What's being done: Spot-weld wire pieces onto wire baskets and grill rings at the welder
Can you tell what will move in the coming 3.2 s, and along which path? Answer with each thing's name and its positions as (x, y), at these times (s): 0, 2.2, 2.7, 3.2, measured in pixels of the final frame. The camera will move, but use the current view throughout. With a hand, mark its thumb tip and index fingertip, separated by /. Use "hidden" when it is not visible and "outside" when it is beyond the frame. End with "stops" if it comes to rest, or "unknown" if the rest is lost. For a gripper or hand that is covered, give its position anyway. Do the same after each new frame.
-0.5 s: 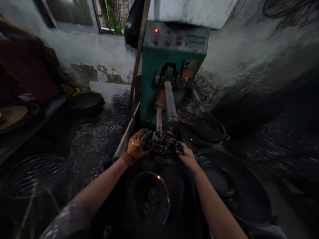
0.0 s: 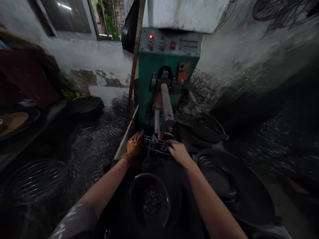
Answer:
wire basket: (155, 144) (151, 141) (164, 142) (153, 144)
right hand: (169, 147)/(164, 144) (162, 140)/(159, 138) (177, 147)/(174, 141) (168, 143)/(163, 138)

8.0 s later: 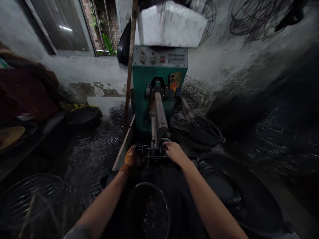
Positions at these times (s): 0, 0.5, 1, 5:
wire basket: (152, 151) (149, 149) (156, 151) (154, 160)

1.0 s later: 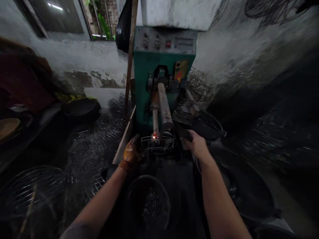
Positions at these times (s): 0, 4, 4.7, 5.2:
wire basket: (158, 143) (156, 153) (153, 149) (152, 143)
left hand: (145, 149)/(138, 135) (143, 154)/(139, 141) (145, 152)/(142, 142) (146, 147)/(140, 139)
right hand: (180, 139)/(177, 133) (175, 158)/(170, 153) (170, 149)/(166, 146) (166, 137)/(163, 140)

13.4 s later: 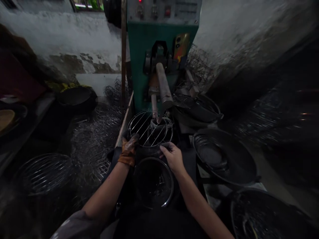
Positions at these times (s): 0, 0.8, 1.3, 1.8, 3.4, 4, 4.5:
round wire grill: hidden (148, 127) (149, 123) (151, 117) hidden hidden (151, 120)
small wire piece: (161, 147) (160, 142) (160, 133) (161, 125) hidden hidden hidden
right hand: (160, 145)/(161, 147) (159, 143)/(160, 144) (159, 134)/(159, 135) (160, 127)/(159, 127) (160, 135)/(158, 133) (150, 188)/(145, 187) (160, 138)/(161, 140)

